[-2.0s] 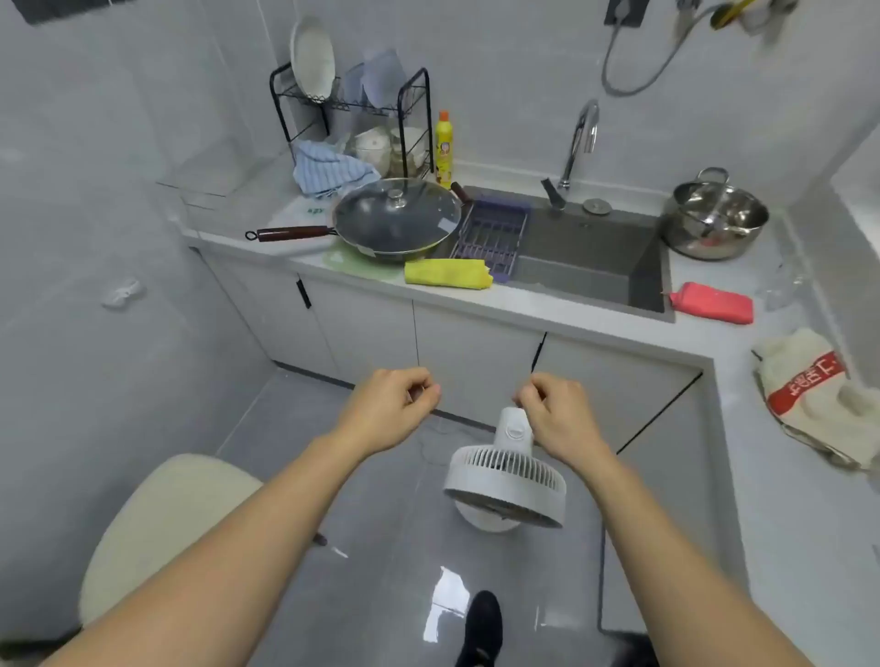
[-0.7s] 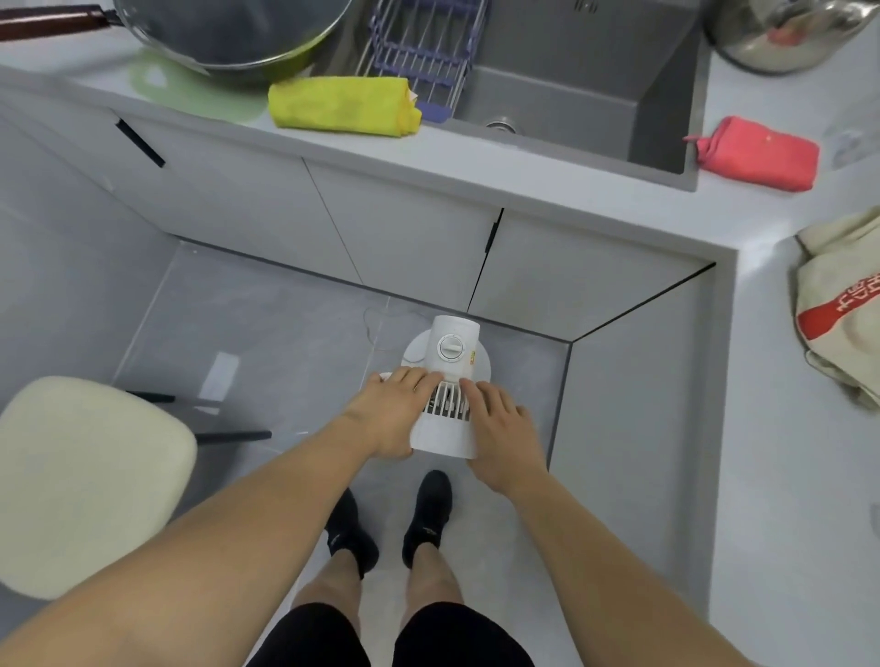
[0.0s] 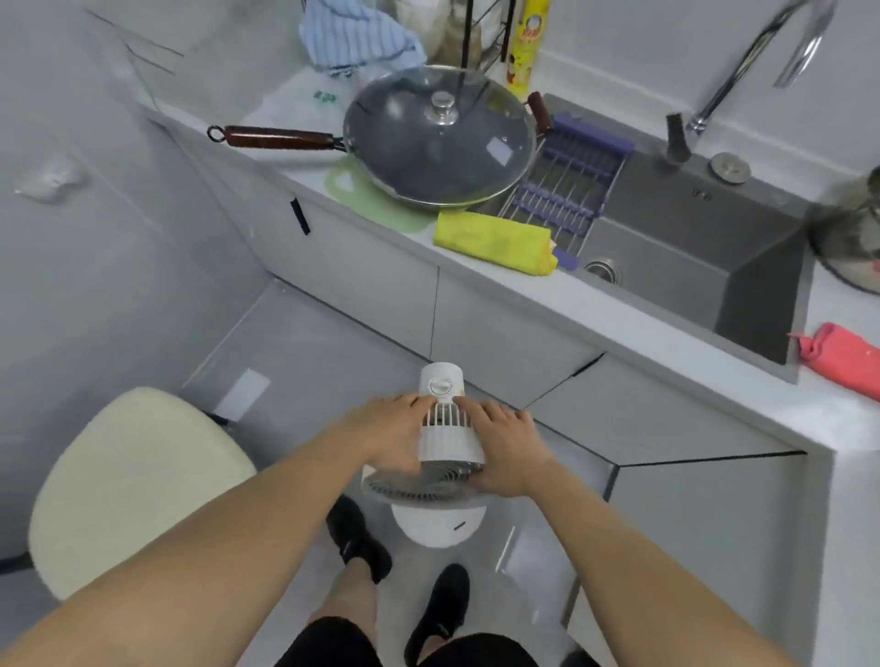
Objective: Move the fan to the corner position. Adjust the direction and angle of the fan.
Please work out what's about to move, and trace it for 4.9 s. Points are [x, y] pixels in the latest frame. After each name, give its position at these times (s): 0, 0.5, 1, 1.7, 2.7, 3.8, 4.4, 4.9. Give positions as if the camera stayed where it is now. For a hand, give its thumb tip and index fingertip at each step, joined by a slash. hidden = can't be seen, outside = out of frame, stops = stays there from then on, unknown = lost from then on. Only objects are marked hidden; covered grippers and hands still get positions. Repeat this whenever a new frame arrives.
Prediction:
white pedestal fan: [440, 451] [279, 353] [170, 242] [179, 218] [193, 224] [171, 276] [193, 241] [181, 245]
left hand: [425, 468]/[437, 390] [235, 357]/[251, 293] [142, 248]/[127, 199] [161, 232]/[148, 193] [184, 186]/[194, 181] [165, 219]/[173, 212] [179, 198]/[184, 195] [170, 205]/[174, 201]
right hand: [451, 479]/[459, 396] [300, 351]/[268, 282] [196, 236]/[138, 185] [209, 218]/[166, 188] [228, 203]/[183, 155] [126, 222]/[188, 205] [169, 196]/[201, 183] [159, 206]/[189, 185]

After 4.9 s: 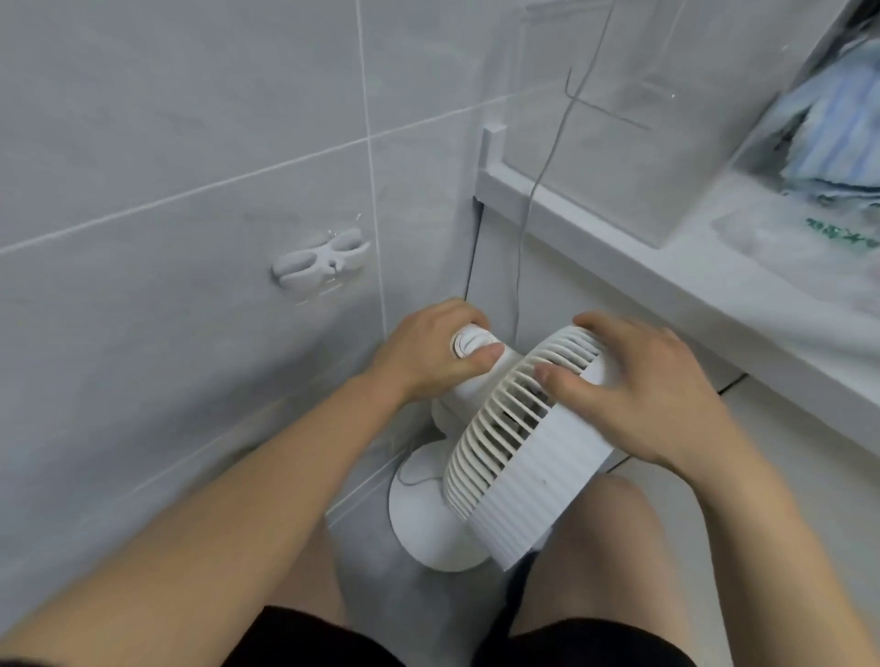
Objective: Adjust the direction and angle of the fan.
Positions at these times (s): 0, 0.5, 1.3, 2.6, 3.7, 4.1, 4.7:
white pedestal fan: [498, 433] [516, 439] [529, 453] [554, 467] [595, 492] [553, 472] [496, 455]
white fan power cord: [411, 480] [411, 480] [411, 480] [431, 423] [443, 332] [387, 355] [364, 319]
left hand: [497, 347]/[486, 333] [482, 374]/[476, 351] [399, 355]/[403, 326] [435, 438]/[425, 449] [443, 337]/[424, 322] [367, 373]/[341, 373] [331, 284]/[311, 285]
right hand: [542, 370]/[567, 326] [573, 407]/[572, 343] [478, 409]/[483, 315] [483, 415]/[476, 354] [549, 472]/[539, 365] [505, 452]/[516, 373] [428, 424]/[450, 346]

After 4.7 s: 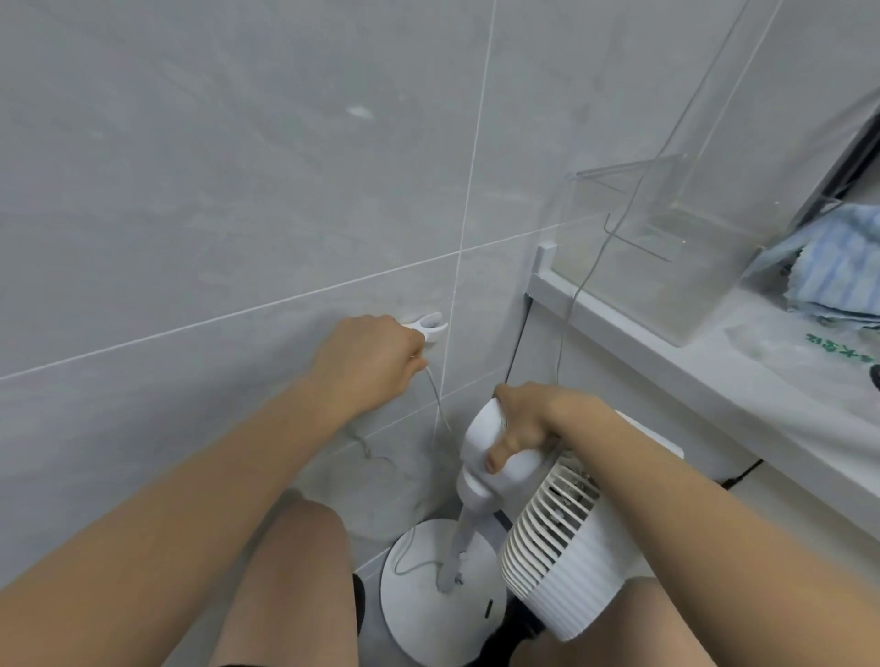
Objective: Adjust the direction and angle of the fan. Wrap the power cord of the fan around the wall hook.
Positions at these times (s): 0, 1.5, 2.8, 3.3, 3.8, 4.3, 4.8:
white pedestal fan: [533, 520] [521, 491] stops
white fan power cord: [432, 382] [449, 315] [418, 373] [421, 375] [434, 365] [448, 338] [444, 301]
left hand: [427, 352]/[410, 351] [421, 303]/[413, 302] [403, 360]/[399, 361] [404, 356]/[401, 360] [408, 357]/[406, 366] [406, 344]/[405, 346] [399, 340]/[400, 337]
right hand: [487, 472]/[503, 411] [465, 332]/[466, 351] [438, 391]/[421, 385] [445, 378]/[431, 382] [439, 381]/[440, 390] [461, 343]/[468, 360] [458, 281]/[471, 304]

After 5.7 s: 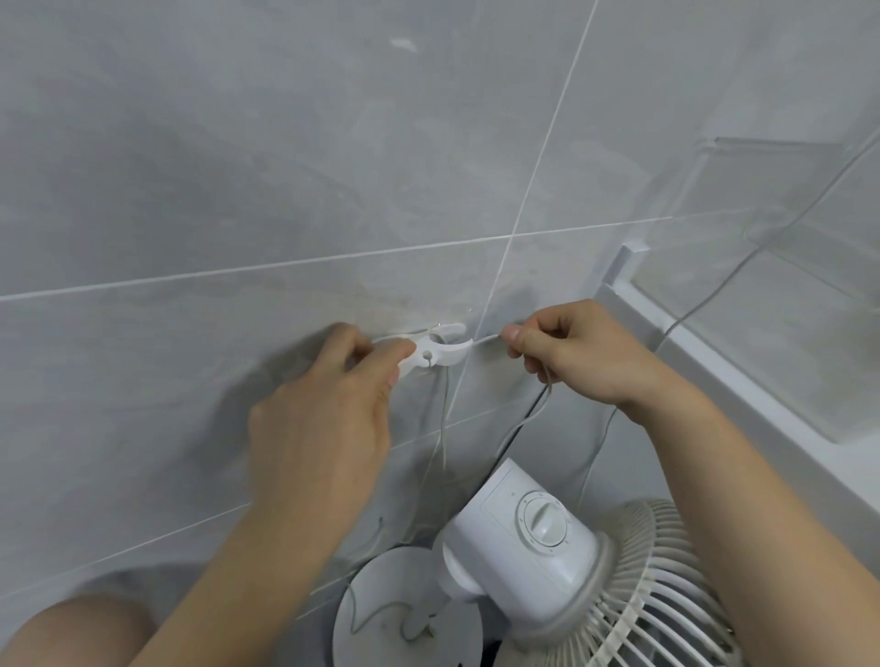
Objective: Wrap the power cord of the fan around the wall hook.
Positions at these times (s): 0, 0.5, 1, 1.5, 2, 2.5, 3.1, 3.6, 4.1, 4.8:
white fan power cord: [474, 344] [470, 324] [451, 340] [421, 308] [397, 311] [404, 331] [416, 354] [412, 385] [423, 401] [439, 399]
left hand: [380, 374]/[406, 350] [383, 372]/[407, 350] [424, 401]/[419, 411] [420, 394]/[414, 398] [336, 345]/[333, 328] [339, 378]/[366, 340] [378, 404]/[395, 371] [413, 407]/[415, 406] [406, 394]/[415, 396] [410, 388]/[422, 387]
right hand: [503, 325]/[515, 359] [503, 286]/[514, 325] [457, 298]/[453, 319] [502, 246]/[434, 302] [494, 255]/[434, 314] [502, 255]/[460, 321] [486, 373]/[484, 404] [481, 379]/[472, 395] [479, 385]/[466, 395] [468, 420]/[460, 425]

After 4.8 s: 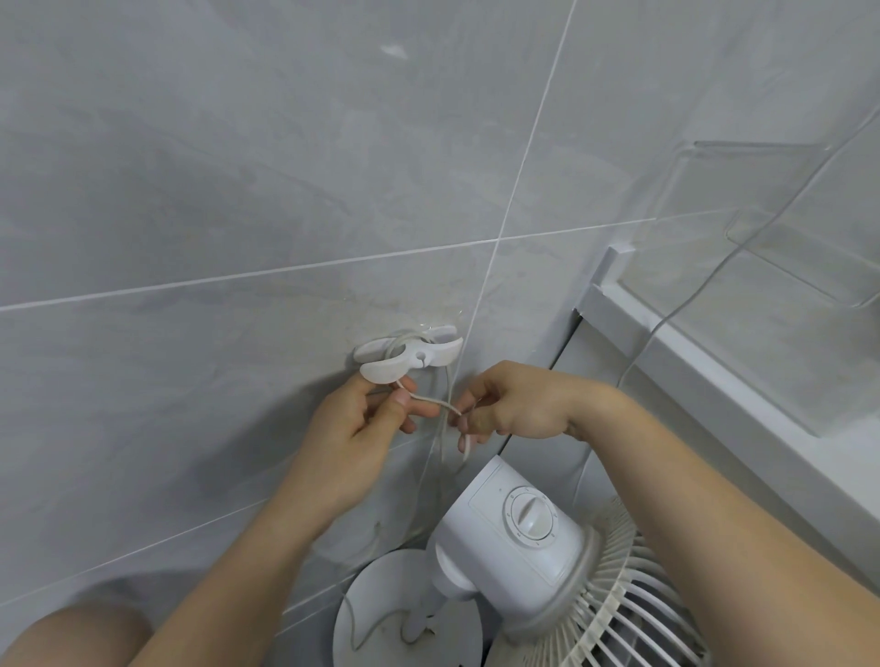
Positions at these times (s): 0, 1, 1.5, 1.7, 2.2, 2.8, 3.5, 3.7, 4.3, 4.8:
white fan power cord: [432, 400] [460, 321] [458, 337] [463, 342] [372, 316] [390, 358] [412, 391] [426, 395] [436, 393] [458, 363]
left hand: [402, 390]/[414, 389] [417, 414]/[411, 367] [491, 462]/[499, 386] [485, 448]/[496, 384] [325, 358]/[338, 312] [340, 407]/[358, 377] [411, 411]/[414, 414] [414, 422]/[431, 407] [416, 425]/[435, 395] [418, 414]/[420, 399]
right hand: [461, 420]/[453, 426] [497, 287]/[488, 316] [469, 307]/[447, 324] [467, 301]/[441, 317] [494, 280]/[503, 324] [453, 376]/[446, 401] [447, 419]/[429, 418] [448, 423]/[430, 419] [453, 413]/[443, 422] [470, 355]/[486, 380]

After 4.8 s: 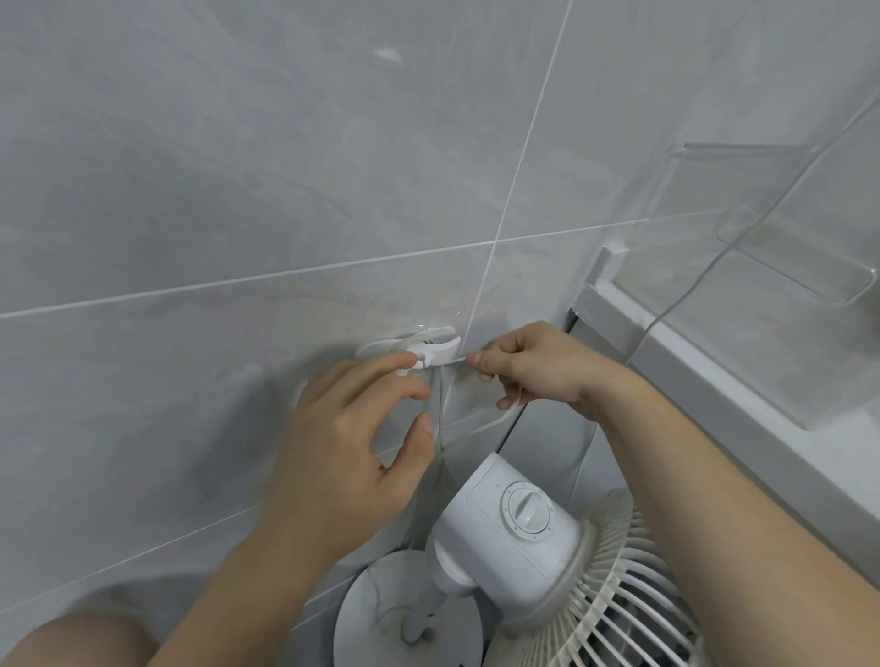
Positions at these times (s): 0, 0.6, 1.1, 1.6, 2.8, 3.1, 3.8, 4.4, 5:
white fan power cord: [457, 363] [454, 330] [454, 333] [405, 345] [387, 356] [379, 365] [435, 401] [450, 402] [454, 399]
left hand: [419, 413]/[421, 399] [411, 415]/[415, 391] [432, 420]/[423, 397] [440, 426]/[443, 385] [372, 404]/[373, 388] [369, 416]/[368, 390] [438, 408]/[449, 384] [451, 416]/[454, 374] [452, 423]/[452, 374]
right hand: [469, 355]/[485, 380] [478, 290]/[483, 327] [454, 302]/[428, 334] [416, 333]/[430, 343] [462, 349]/[465, 383] [460, 368]/[458, 395] [457, 413]/[456, 421] [456, 405]/[447, 417] [451, 410]/[458, 432]

